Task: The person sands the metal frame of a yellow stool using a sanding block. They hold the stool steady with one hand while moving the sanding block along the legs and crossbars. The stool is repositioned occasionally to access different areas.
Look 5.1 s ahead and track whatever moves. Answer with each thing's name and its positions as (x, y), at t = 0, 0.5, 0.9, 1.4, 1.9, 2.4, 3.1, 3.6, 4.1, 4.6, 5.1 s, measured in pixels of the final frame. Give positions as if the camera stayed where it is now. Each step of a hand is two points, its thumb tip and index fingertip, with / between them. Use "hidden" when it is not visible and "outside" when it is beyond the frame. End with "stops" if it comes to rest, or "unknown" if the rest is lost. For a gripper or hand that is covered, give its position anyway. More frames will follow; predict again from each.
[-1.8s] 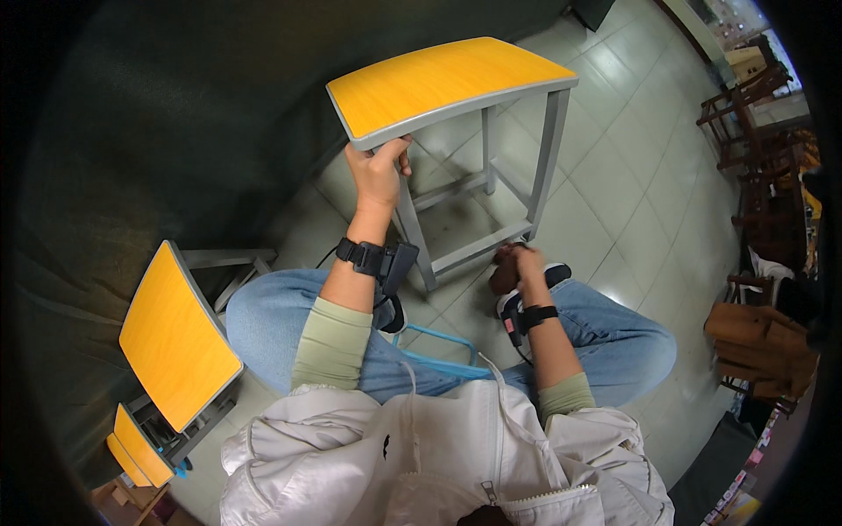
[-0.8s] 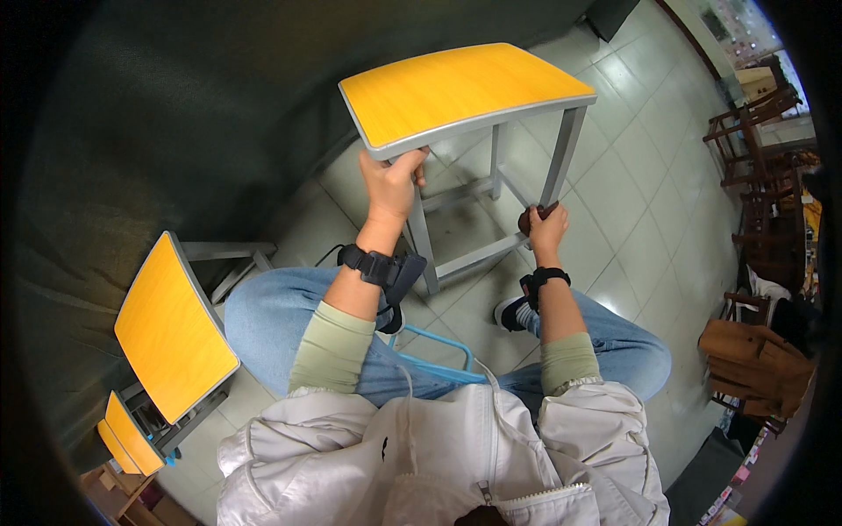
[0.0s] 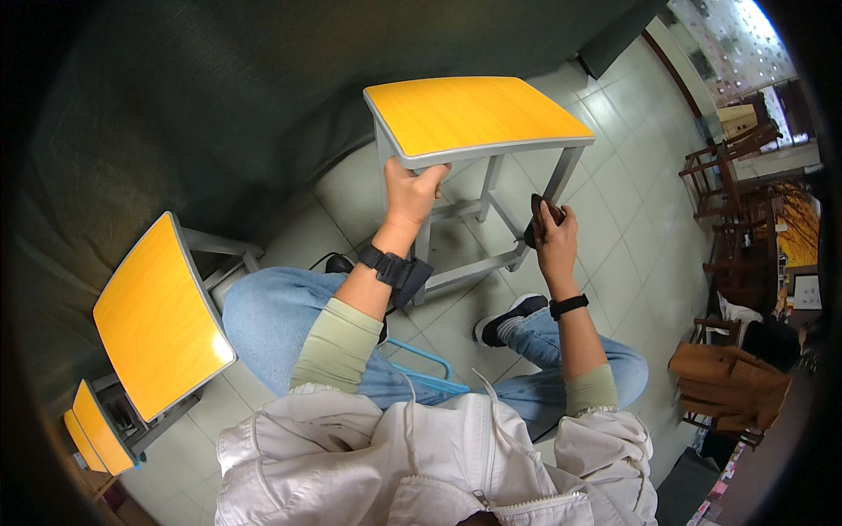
dark brown sanding pad: (539, 221) (516, 253) (519, 250) (522, 246) (521, 248) (528, 273) (567, 157) (535, 222) (503, 278) (495, 264) (430, 284)
right hand: (541, 225)/(544, 203) (518, 258)/(520, 240) (527, 252)/(527, 233) (530, 251)/(529, 234) (530, 249)/(531, 231) (537, 253)/(540, 249) (551, 155)/(578, 147) (524, 229)/(542, 217) (503, 279)/(506, 271) (490, 286)/(497, 252) (428, 295)/(424, 273)

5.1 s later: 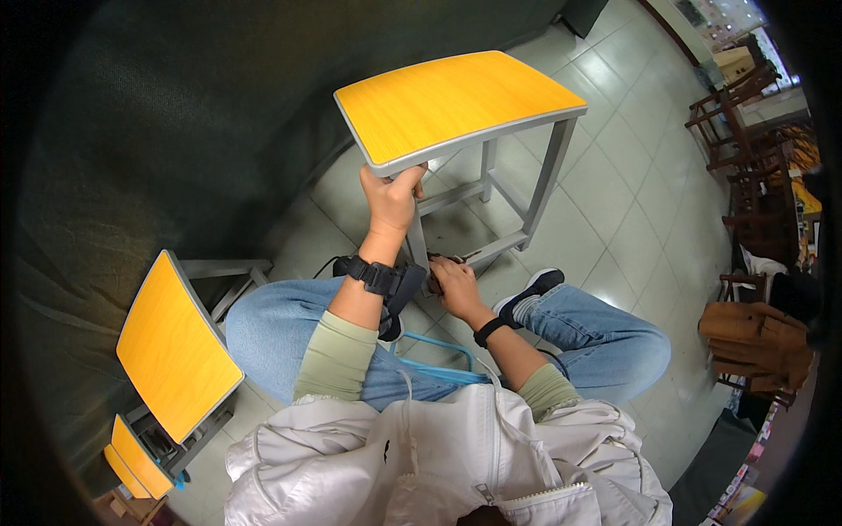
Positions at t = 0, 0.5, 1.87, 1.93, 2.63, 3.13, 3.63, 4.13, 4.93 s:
dark brown sanding pad: (438, 274) (504, 240) (450, 281) (450, 282) (446, 266) (506, 238) (448, 264) (514, 226) (486, 222)
left hand: (420, 163)/(422, 164) (422, 165)/(423, 165) (420, 162)/(420, 162) (419, 161)/(422, 160) (430, 175)/(430, 170) (434, 174)/(435, 176) (429, 171)/(430, 170) (417, 166)/(420, 162) (403, 182)/(403, 166)
right hand: (437, 285)/(430, 264) (509, 250)/(506, 226) (453, 267)/(448, 266) (449, 272)/(443, 270) (431, 261)/(435, 258) (503, 238)/(509, 238) (451, 259)/(452, 256) (536, 222)/(519, 211) (493, 205)/(499, 210)

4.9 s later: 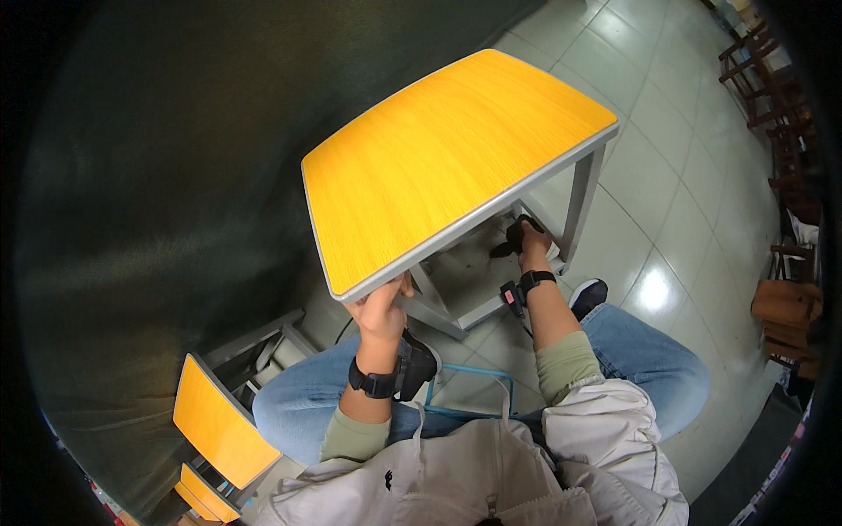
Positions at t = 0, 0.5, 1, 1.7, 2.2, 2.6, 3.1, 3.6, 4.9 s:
yellow stool with gray metal frame: (445, 171) (447, 173) (449, 175) (450, 173) (443, 169) (437, 170) (442, 172) (467, 158) (472, 122)
dark brown sanding pad: (518, 235) (481, 258) (447, 279) hidden hidden (524, 202) (577, 244) (591, 214) (548, 242)
left hand: (388, 273)/(386, 250) (391, 289)/(395, 265) (399, 284)/(394, 261) (397, 281)/(397, 257) (405, 269)/(401, 247) (410, 262)/(413, 253) (412, 253)/(416, 247) (415, 244)/(417, 244) (427, 212)/(398, 218)
right hand: (523, 218)/(532, 219) (452, 254)/(453, 249) (431, 258)/(436, 242) (457, 236)/(463, 227) (497, 198)/(495, 188) (524, 218)/(528, 212) (573, 232)/(576, 216) (585, 181)/(594, 165) (554, 207)/(563, 192)

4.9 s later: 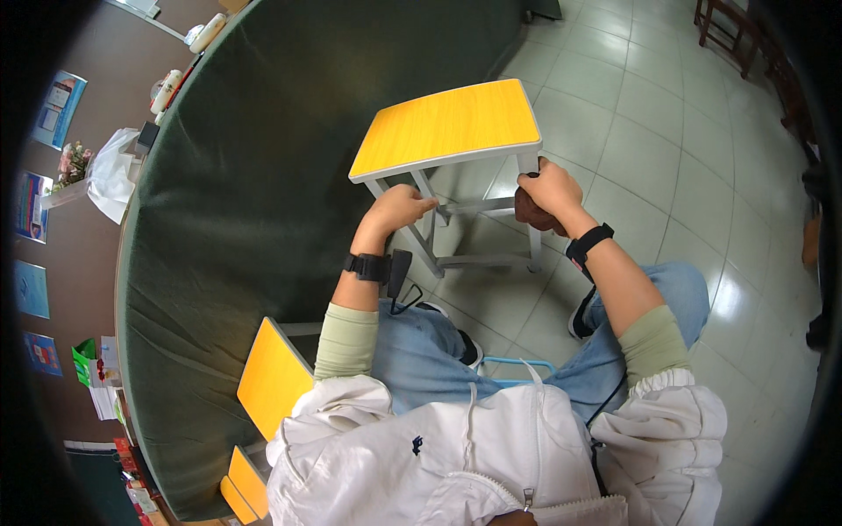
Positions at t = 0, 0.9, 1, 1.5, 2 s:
yellow stool with gray metal frame: (450, 138) (432, 136) (419, 135) (350, 166) (341, 170)
dark brown sanding pad: (531, 210) (513, 237) (491, 239) (518, 213) (487, 235)
left hand: (434, 201)/(419, 212) (525, 147)/(514, 154) (497, 148)/(488, 155) (371, 169)/(381, 178) (353, 173)/(364, 181)
right hand: (522, 180)/(535, 172) (509, 218)/(518, 202) (489, 225)/(499, 208) (510, 189)/(516, 193) (486, 236)/(484, 218)

